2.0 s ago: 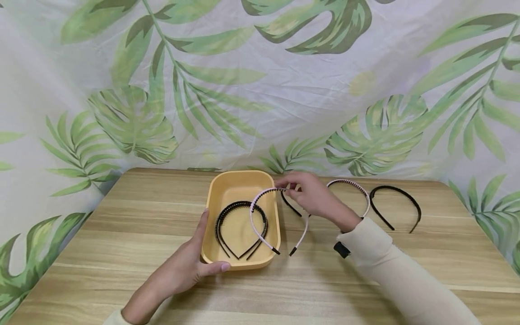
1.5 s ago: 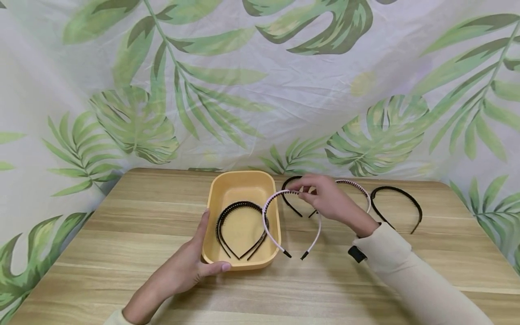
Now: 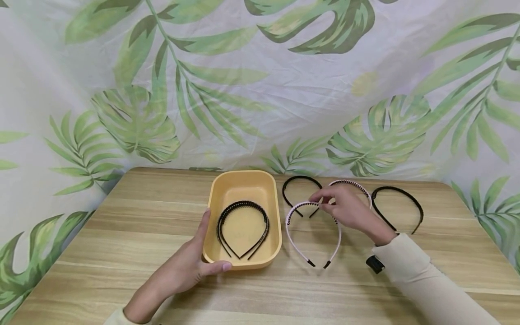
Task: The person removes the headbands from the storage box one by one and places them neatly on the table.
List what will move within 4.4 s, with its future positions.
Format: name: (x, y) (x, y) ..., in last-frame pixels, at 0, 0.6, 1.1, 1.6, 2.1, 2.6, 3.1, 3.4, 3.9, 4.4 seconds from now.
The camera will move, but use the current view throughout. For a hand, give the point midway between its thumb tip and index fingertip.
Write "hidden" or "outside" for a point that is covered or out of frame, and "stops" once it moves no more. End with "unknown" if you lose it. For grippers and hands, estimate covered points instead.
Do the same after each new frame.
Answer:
pink headband with black tips: (313, 233) (310, 240) (309, 244) (309, 246) stops
right hand: (305, 204) (302, 210) (302, 213) stops

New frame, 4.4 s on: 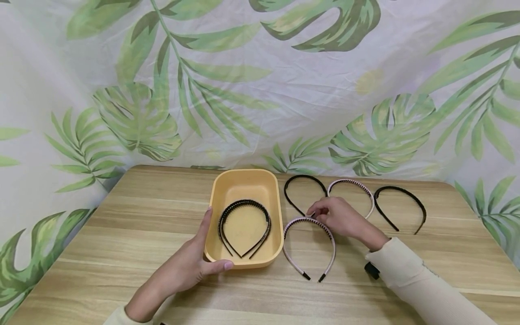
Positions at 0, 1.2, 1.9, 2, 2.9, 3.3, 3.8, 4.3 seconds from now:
right hand: (303, 215) (299, 211) (287, 207) (286, 207) (265, 207) (254, 207) (245, 207) (237, 203)

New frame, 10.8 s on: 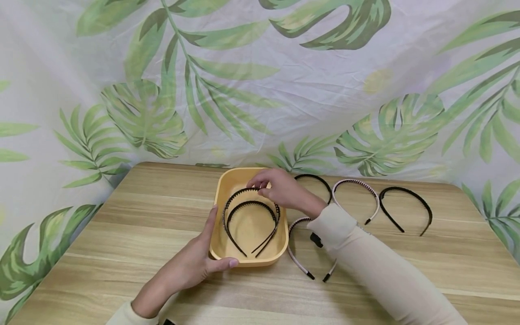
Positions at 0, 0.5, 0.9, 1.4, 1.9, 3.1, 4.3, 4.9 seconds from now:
black toothed headband with blue detail: (251, 219) (255, 219) (263, 222) (278, 224) (296, 228) (337, 240) (368, 249) (371, 252)
right hand: (244, 189) (247, 189) (255, 190) (268, 191) (284, 195) (320, 207) (345, 217) (349, 221)

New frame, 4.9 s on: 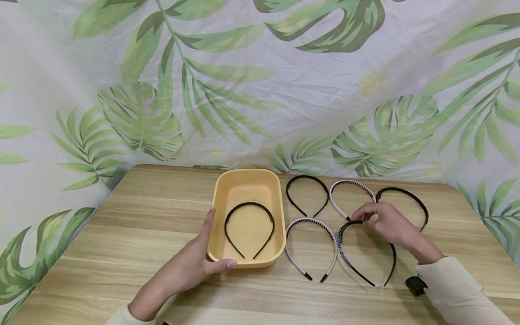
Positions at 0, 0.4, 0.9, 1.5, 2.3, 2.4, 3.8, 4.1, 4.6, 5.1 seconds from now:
right hand: (346, 221) (348, 221) (347, 222) (348, 223) (348, 224) (349, 223) (333, 212) (327, 210) (314, 207) (299, 202)

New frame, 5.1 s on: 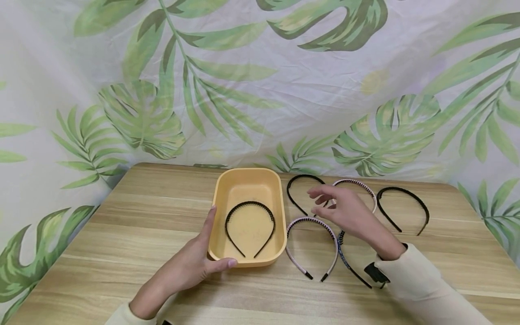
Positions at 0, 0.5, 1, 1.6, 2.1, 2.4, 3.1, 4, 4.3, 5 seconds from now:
right hand: (300, 201) (278, 200) (259, 200) (242, 197) (235, 198) (236, 199) (236, 201) stops

